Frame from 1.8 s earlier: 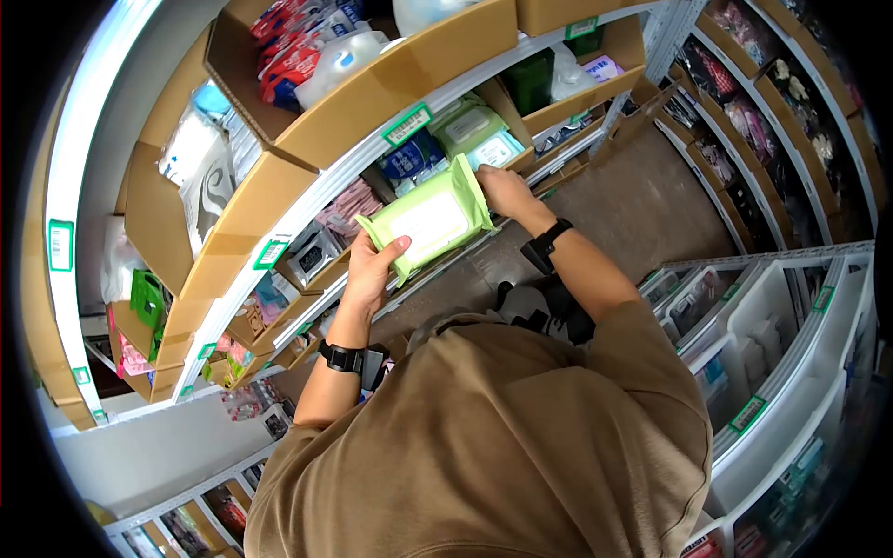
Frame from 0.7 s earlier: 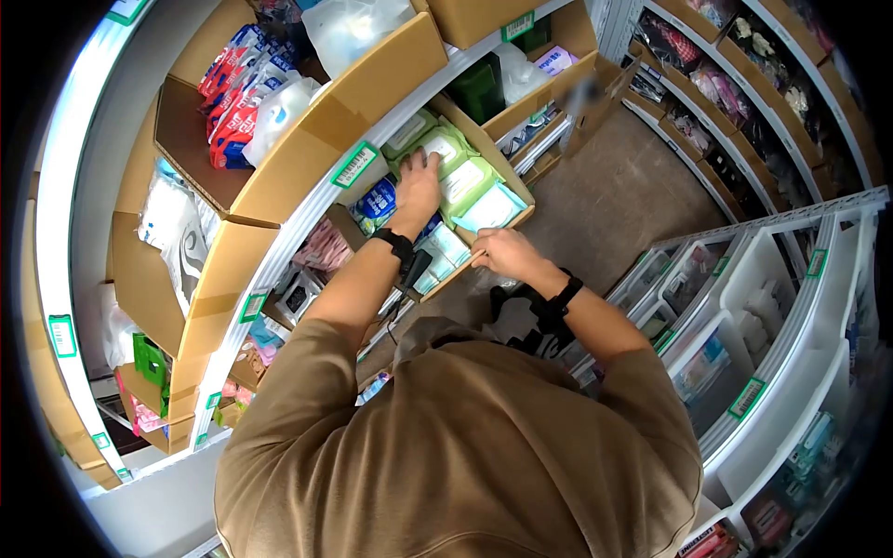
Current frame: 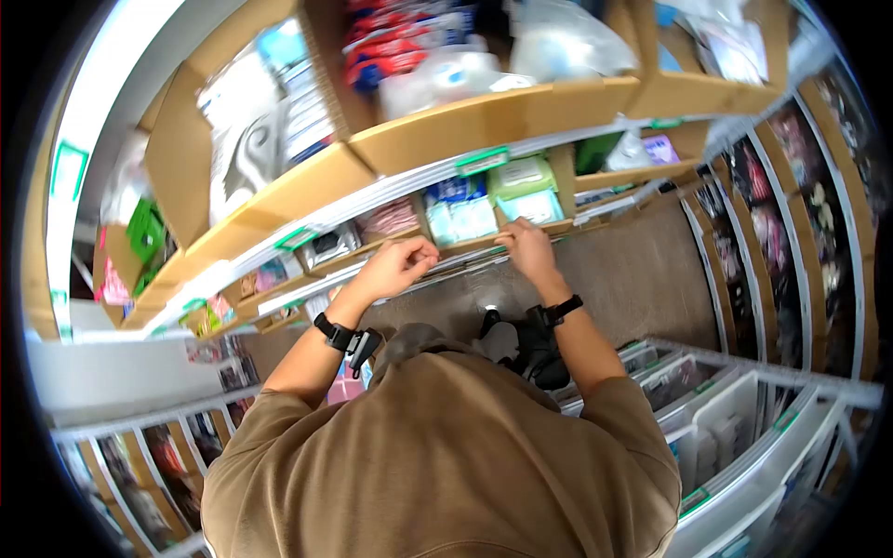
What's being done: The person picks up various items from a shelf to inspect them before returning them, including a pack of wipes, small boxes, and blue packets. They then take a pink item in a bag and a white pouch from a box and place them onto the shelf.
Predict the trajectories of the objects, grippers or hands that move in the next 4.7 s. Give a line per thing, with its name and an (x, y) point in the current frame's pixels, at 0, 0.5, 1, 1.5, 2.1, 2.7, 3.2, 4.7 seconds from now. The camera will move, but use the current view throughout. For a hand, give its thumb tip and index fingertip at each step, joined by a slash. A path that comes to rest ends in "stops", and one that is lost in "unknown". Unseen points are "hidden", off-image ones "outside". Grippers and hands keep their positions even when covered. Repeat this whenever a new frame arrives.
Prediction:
cardboard bin of wipes: (493, 199) (442, 203) (302, 296) stops
pink cloth in a frosted bag: (346, 384) (346, 384) (346, 384) (346, 384) (343, 386) (321, 393) (236, 433) (229, 395)
left hand: (430, 258)/(432, 254) (293, 352)/(293, 349) (279, 390)/(279, 389) (310, 407)/(313, 408) (343, 389)/(347, 404) (319, 399)/(323, 400) (239, 462)/(240, 459) (203, 399)/(217, 398)
right hand: (497, 235)/(504, 229) (483, 206)/(490, 192) (255, 365)/(258, 360) (311, 368)/(313, 364) (340, 347)/(329, 350) (340, 346)/(338, 345) (237, 389)/(237, 374) (177, 405)/(174, 405)

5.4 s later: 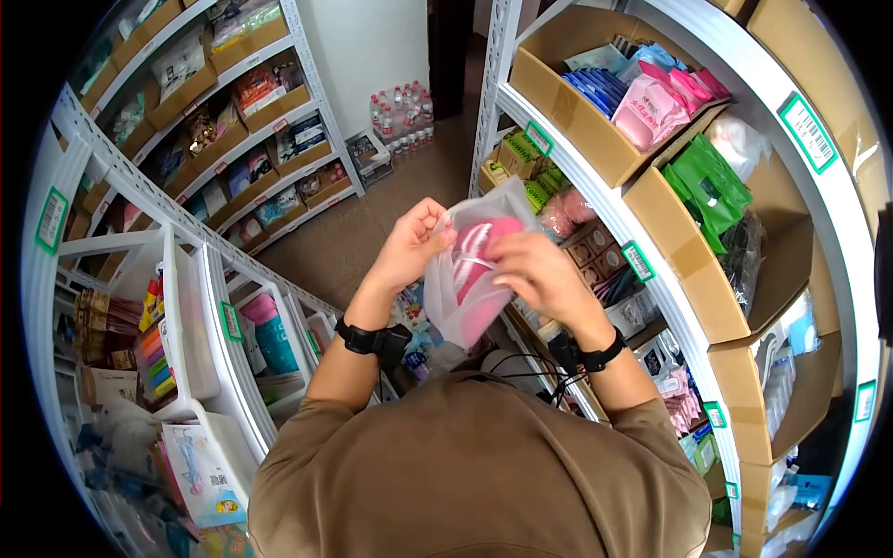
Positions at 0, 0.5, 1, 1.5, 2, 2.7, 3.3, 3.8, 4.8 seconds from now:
pink cloth in a frosted bag: (474, 272) (470, 292) (458, 302) (500, 286) (507, 297) (522, 317) (533, 316) (525, 320) (537, 322)
left hand: (455, 229)/(446, 222) (441, 236)/(440, 223) (425, 255)/(425, 231) (521, 274)/(501, 249) (533, 278)/(521, 260) (532, 268)/(531, 252) (543, 283)/(540, 264) (535, 282)/(527, 267) (542, 295)/(539, 280)
right hand: (499, 277)/(505, 265) (532, 256)/(515, 237) (536, 248)/(537, 247) (542, 255)/(543, 251) (547, 272)/(553, 265) (550, 275)/(553, 263) (558, 283)/(561, 275) (553, 290)/(557, 278) (561, 306)/(569, 297)

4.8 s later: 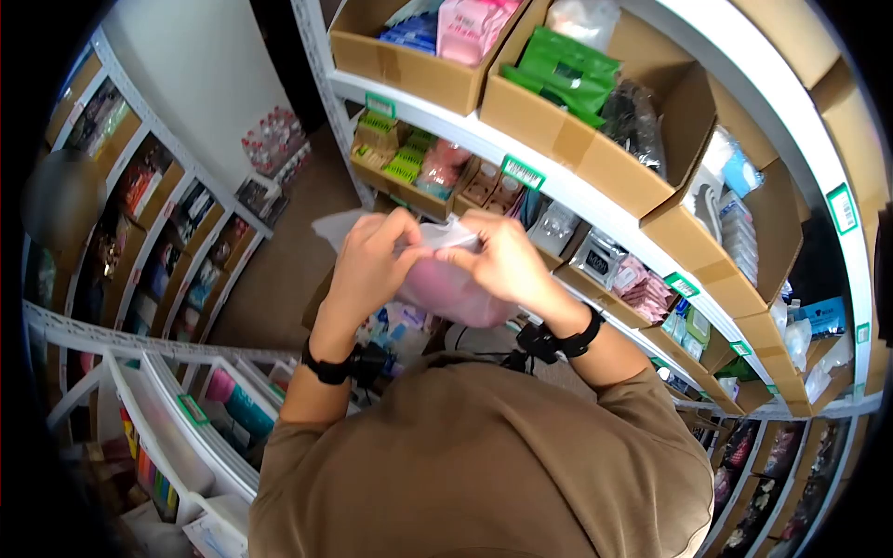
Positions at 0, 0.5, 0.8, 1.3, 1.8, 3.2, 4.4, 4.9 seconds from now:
pink cloth in a frosted bag: (440, 276) (434, 268) (472, 302) (484, 318) (478, 307) (472, 311) (482, 309) (474, 303)
left hand: (423, 249)/(410, 236) (364, 261)/(345, 219) (402, 288)/(401, 280) (410, 305)/(405, 297) (450, 308)/(447, 294) (453, 310)/(457, 304) (445, 294)/(456, 282) (460, 288)/(459, 279)
right hand: (446, 251)/(452, 237) (492, 264)/(502, 256) (547, 305)/(556, 297) (594, 330)/(603, 324) (525, 327)/(521, 271) (498, 313)/(483, 302) (510, 294)/(503, 282) (505, 292)/(512, 277)

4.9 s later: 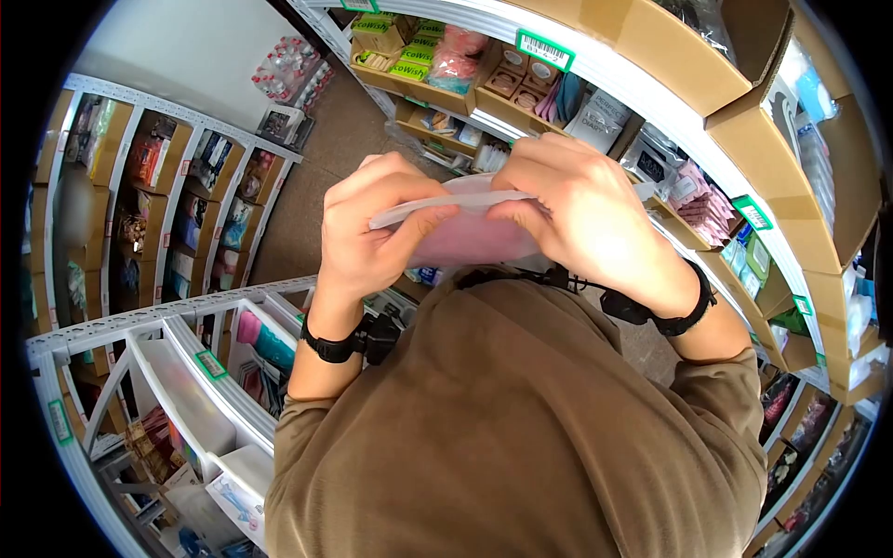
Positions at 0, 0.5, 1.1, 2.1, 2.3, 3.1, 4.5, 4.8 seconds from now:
pink cloth in a frosted bag: (467, 227) (462, 230) (460, 234) (444, 228) (445, 216) (432, 223) (426, 212) (418, 206)
left hand: (449, 206)/(444, 194) (446, 202)/(441, 192) (448, 197)/(443, 187) (409, 188)/(395, 178) (389, 182)/(374, 173) (388, 184)/(375, 176) (343, 181)/(330, 170) (326, 174)/(323, 166)
right hand: (512, 209)/(521, 188) (508, 206)/(520, 187) (486, 205)/(489, 186) (502, 187)/(513, 168) (523, 175)/(531, 153) (499, 191)/(513, 164) (536, 157)/(548, 138) (539, 156)/(552, 132)

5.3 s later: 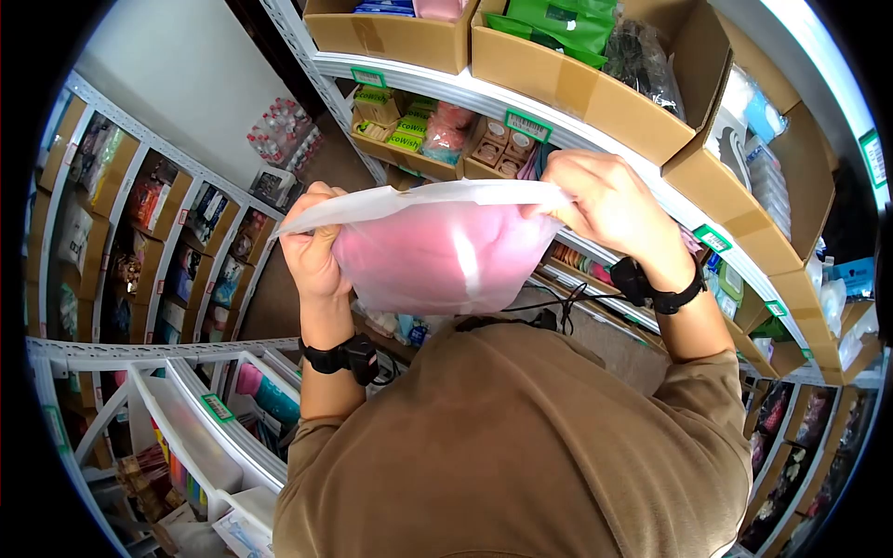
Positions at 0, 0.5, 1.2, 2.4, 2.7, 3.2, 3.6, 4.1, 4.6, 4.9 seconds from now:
pink cloth in a frosted bag: (440, 251) (413, 168) (535, 128) (793, 265) (801, 251) (783, 202) (721, 75) (663, 6) outside outside
bunch of black plastic packets: (643, 67) (643, 67) (643, 67) (632, 63) (640, 51) (621, 55) (572, 37) (578, 20) (561, 8) (570, 15)
left hand: (336, 215)/(342, 206) (311, 172)/(315, 173) (351, 156)/(333, 136) (652, 109)/(634, 87) (651, 22)/outside (563, 24)/(595, 5) (517, 28)/(556, 10) (546, 49)/(567, 30) (539, 56)/(557, 32) (526, 55)/(545, 15)
right hand: (543, 204)/(559, 190) (475, 239)/(510, 147) (594, 178)/(602, 143) (786, 330)/(794, 305) (801, 317)/(807, 292) (811, 261)/(812, 239) (754, 67)/(775, 66) outside (610, 20)/(617, 16) outside

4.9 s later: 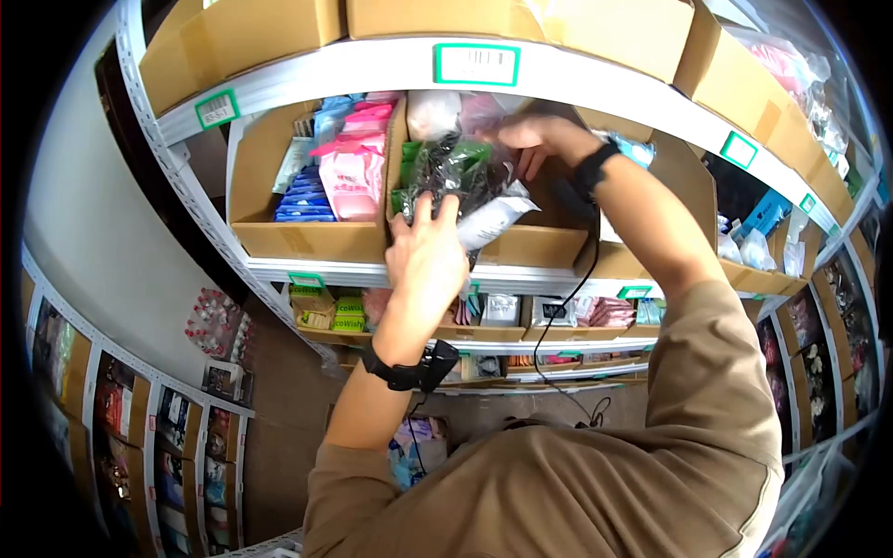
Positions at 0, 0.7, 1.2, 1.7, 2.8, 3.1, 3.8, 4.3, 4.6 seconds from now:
bunch of black plastic packets: (467, 188) (560, 190) (532, 201) stops
white soft pouch: hidden hidden hidden (415, 476) (418, 449) (376, 447) (250, 399) (226, 478) (266, 437)
left hand: (446, 241)/(450, 199) (546, 171)/(538, 150) (496, 228)/(493, 194) (381, 483)/(379, 482) (431, 457)/(429, 457) (399, 465)/(388, 462) (285, 445)/(271, 436) (262, 448)/(250, 411) (285, 433)/(266, 389)
right hand: (477, 130)/(492, 134) (581, 200)/(592, 147) (572, 256)/(567, 225) (436, 417)/(426, 413) (437, 427)/(435, 422) (415, 426)/(414, 423) (317, 399)/(294, 365) (336, 402)/(319, 350) (349, 401)/(340, 385)

